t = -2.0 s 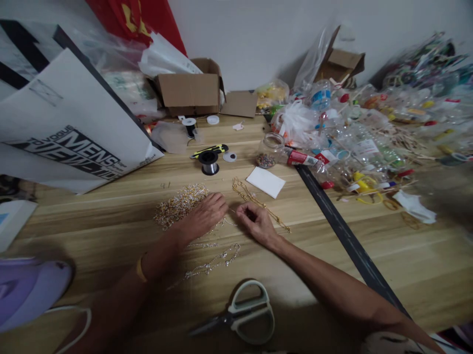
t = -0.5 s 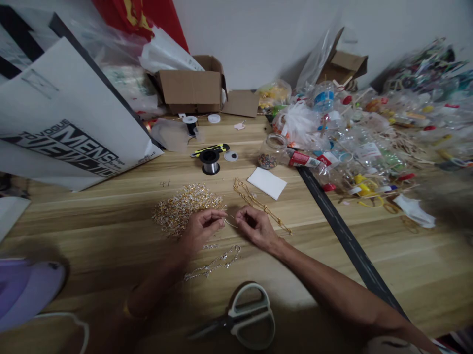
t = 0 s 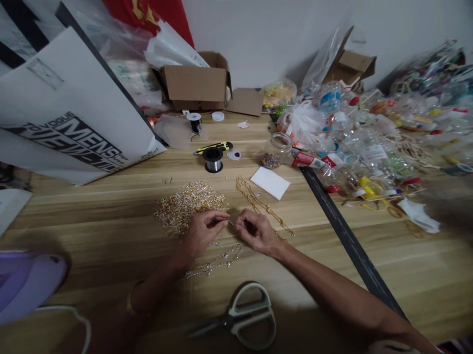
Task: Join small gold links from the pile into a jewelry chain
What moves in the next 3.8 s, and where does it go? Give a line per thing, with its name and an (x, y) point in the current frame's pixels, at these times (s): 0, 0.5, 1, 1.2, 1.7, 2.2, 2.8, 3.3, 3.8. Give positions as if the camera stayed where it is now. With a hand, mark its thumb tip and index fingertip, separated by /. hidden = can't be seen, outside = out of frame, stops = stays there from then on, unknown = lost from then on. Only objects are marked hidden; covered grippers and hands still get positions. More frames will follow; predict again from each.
left hand: (228, 223)/(230, 218) (227, 222)/(229, 218) (228, 223)/(230, 218) (229, 224)/(231, 219) (228, 224)/(231, 218) (229, 224)/(231, 217) (230, 226)/(232, 214) (230, 226)/(232, 208) (230, 230)/(236, 210)

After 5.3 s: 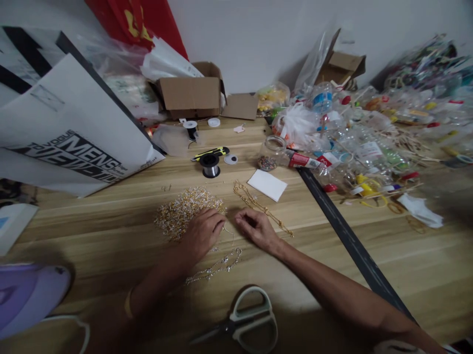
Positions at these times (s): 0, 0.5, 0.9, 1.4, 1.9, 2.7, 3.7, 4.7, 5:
left hand: (225, 221)/(227, 225) (221, 212)/(219, 217) (217, 211)/(217, 217) (217, 208)/(218, 215) (214, 210)/(225, 208) (211, 206)/(224, 202) (222, 204)/(228, 203) (225, 206)/(228, 206) (227, 209)/(228, 211)

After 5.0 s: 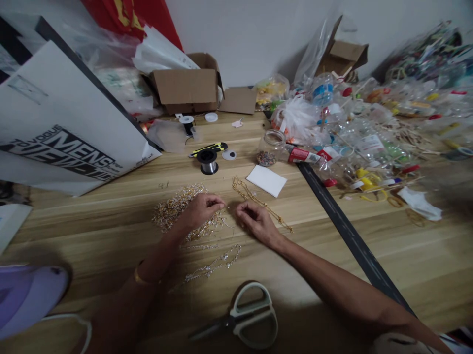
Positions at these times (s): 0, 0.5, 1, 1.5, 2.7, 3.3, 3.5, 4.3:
small gold link: (225, 205) (228, 207) (231, 211) (230, 213) (231, 207) (233, 215) (232, 219) (229, 218)
left hand: (225, 206)/(227, 207) (227, 208)/(228, 211) (231, 212)/(232, 218) (229, 212)/(229, 214) (232, 205)/(226, 205) (233, 215)/(231, 215) (230, 220)/(232, 222) (227, 219)/(229, 217)
right hand: (238, 212)/(238, 216) (235, 212)/(235, 216) (235, 212)/(235, 215) (237, 208)/(239, 212) (242, 211)/(239, 214) (238, 217)/(236, 220) (236, 220)/(235, 223) (237, 221)/(238, 226)

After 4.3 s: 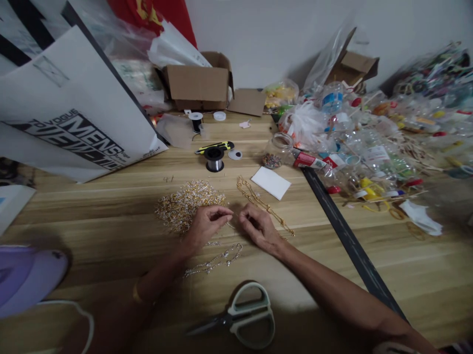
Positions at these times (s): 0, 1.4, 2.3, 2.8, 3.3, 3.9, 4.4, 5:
short gold link chain: (239, 220) (236, 222) (236, 220) (236, 220) (235, 221) (228, 222) (228, 219) (233, 216)
left hand: (231, 217)/(233, 215) (233, 220)/(236, 218) (234, 221)/(237, 219) (234, 219)/(238, 222) (234, 218)/(234, 225) (227, 211)/(226, 220) (226, 213)/(221, 222) (223, 207)/(222, 214)
right hand: (242, 219)/(242, 224) (239, 221)/(241, 226) (239, 219)/(241, 225) (238, 218)/(241, 224) (237, 220)/(241, 226) (232, 230)/(232, 229) (239, 221)/(240, 221) (244, 215)/(243, 218)

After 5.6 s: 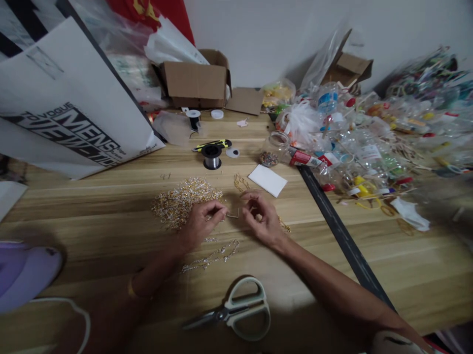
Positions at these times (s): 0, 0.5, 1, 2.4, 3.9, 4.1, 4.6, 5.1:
left hand: (227, 210)/(225, 217) (228, 213)/(228, 218) (227, 214)/(228, 218) (223, 216)/(222, 221) (208, 199)/(210, 200) (210, 205)/(209, 206) (209, 204)/(208, 208) (217, 205)/(218, 207)
right hand: (243, 210)/(241, 201) (234, 218)/(232, 212) (236, 217)/(231, 217) (237, 213)/(236, 217) stops

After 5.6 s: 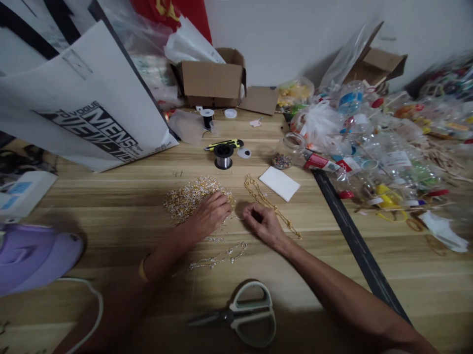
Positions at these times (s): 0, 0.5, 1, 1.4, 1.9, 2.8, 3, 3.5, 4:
left hand: (232, 212)/(228, 216) (226, 213)/(226, 215) (222, 212)/(223, 218) (227, 211)/(225, 216) (224, 209)/(223, 214) (233, 212)/(234, 213) (233, 214)/(234, 215) stops

